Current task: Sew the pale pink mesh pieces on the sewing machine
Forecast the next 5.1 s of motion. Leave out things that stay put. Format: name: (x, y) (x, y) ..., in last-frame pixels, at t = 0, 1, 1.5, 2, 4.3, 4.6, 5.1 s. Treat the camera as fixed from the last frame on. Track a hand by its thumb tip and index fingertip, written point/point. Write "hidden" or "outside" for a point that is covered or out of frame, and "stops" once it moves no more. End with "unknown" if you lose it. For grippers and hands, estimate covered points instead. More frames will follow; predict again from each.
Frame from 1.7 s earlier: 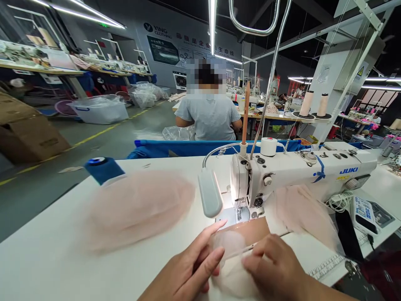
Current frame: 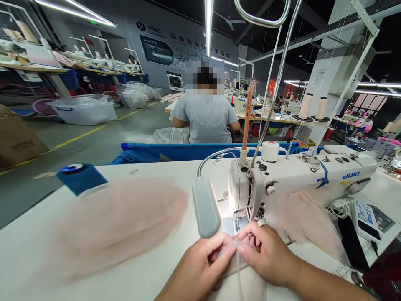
pale pink mesh piece: (237, 261) (239, 265) (239, 266) (240, 263) (241, 240) (240, 234) (242, 261)
left hand: (235, 246)/(230, 265) (239, 251)/(238, 257) (237, 250)/(226, 263) (239, 249)/(227, 265) (226, 248)/(233, 249) (230, 242)/(233, 252) (228, 265)/(232, 282)
right hand: (239, 252)/(240, 244) (242, 247)/(240, 255) (243, 247)/(243, 255) (245, 247)/(243, 254) (250, 238)/(245, 244) (248, 230)/(245, 242) (249, 269)/(263, 274)

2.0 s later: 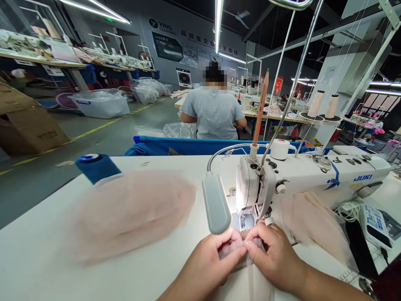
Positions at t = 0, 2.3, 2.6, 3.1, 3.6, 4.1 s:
pale pink mesh piece: (245, 259) (246, 236) (245, 231) (247, 257) (245, 249) (241, 241)
left hand: (244, 245)/(232, 260) (232, 244)/(239, 245) (236, 238)/(238, 248) (233, 260)/(237, 277) (233, 249)/(238, 263) (234, 236)/(238, 250)
right hand: (250, 244)/(248, 251) (256, 235)/(251, 241) (254, 228)/(251, 239) (254, 266)/(268, 272) (256, 250)/(260, 258) (251, 239)/(248, 243)

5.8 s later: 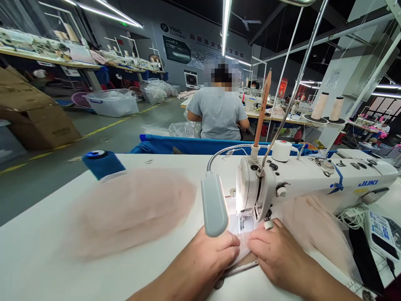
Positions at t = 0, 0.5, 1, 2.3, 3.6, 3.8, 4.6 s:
pale pink mesh piece: (244, 247) (242, 238) (241, 232) (243, 252) (245, 242) (243, 256) (248, 252)
right hand: (258, 249)/(255, 258) (263, 243)/(252, 248) (263, 234)/(248, 225) (247, 267)/(248, 260) (246, 246)/(240, 238) (255, 250)/(248, 259) (261, 253)/(256, 261)

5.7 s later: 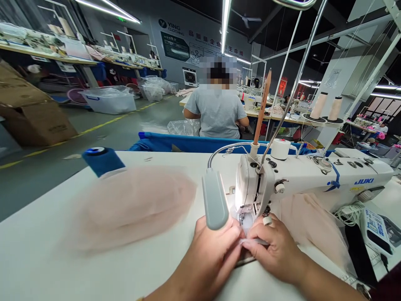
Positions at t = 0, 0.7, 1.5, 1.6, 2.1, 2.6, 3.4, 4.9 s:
pale pink mesh piece: (244, 242) (243, 245) (242, 231) (242, 228) (235, 230) (219, 257) (233, 257) (239, 260)
left hand: (234, 238)/(237, 253) (228, 249)/(233, 263) (231, 235)/(239, 240) (230, 231)/(238, 236) (228, 232)/(218, 245) (212, 241)/(209, 247) (233, 250)/(229, 245) (238, 248)/(229, 249)
right hand: (246, 241)/(250, 250) (247, 253)/(252, 256) (252, 235)/(246, 236) (252, 233)/(244, 227) (254, 234)/(244, 235) (221, 293)/(205, 283) (236, 259)/(250, 264) (244, 249)/(244, 252)

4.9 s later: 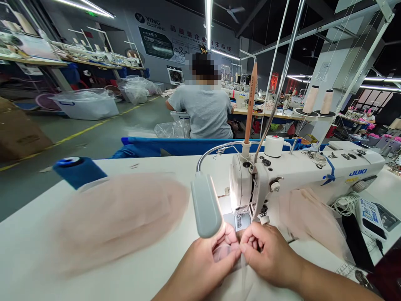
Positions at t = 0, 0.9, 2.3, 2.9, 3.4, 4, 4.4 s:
pale pink mesh piece: (239, 261) (240, 260) (241, 262) (242, 254) (240, 252) (239, 252) (237, 241)
left hand: (238, 250)/(229, 251) (234, 250)/(227, 256) (240, 247)/(231, 261) (229, 244)/(239, 255) (229, 242)/(239, 245) (240, 269)/(242, 243) unknown
right hand: (243, 250)/(244, 252) (241, 251)/(242, 249) (247, 248)/(247, 253) (247, 237)/(243, 242) (253, 234)/(246, 243) (256, 245)/(242, 243) (246, 238)/(243, 246)

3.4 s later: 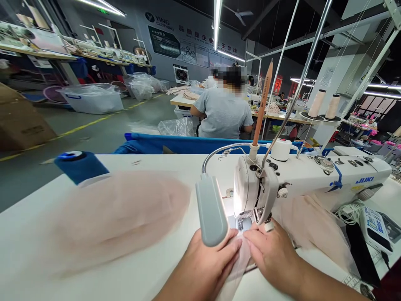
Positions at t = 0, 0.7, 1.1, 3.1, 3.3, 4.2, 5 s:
pale pink mesh piece: (240, 258) (240, 258) (238, 246) (241, 245) (240, 240) (226, 256) (244, 252)
left hand: (230, 247)/(239, 250) (240, 276)/(243, 249) unknown
right hand: (254, 239)/(246, 248) (257, 251)/(243, 249) (248, 243)/(245, 252) (258, 246)/(249, 249) (258, 242)/(247, 243) (257, 249)/(241, 251) (260, 250)/(256, 260)

